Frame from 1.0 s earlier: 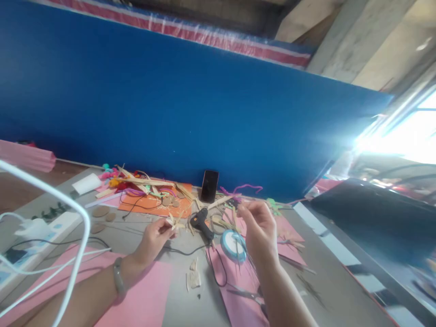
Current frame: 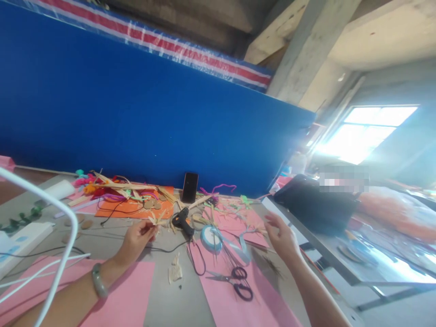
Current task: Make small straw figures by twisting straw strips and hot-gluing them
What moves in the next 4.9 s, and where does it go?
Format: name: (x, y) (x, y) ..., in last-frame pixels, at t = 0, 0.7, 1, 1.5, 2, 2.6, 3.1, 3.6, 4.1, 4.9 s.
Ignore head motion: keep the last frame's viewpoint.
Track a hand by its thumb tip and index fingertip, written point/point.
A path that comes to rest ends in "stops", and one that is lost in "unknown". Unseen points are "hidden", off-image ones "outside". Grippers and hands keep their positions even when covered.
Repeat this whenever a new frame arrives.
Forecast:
right hand: (265, 221)/(264, 215) (240, 229)/(243, 226) unknown

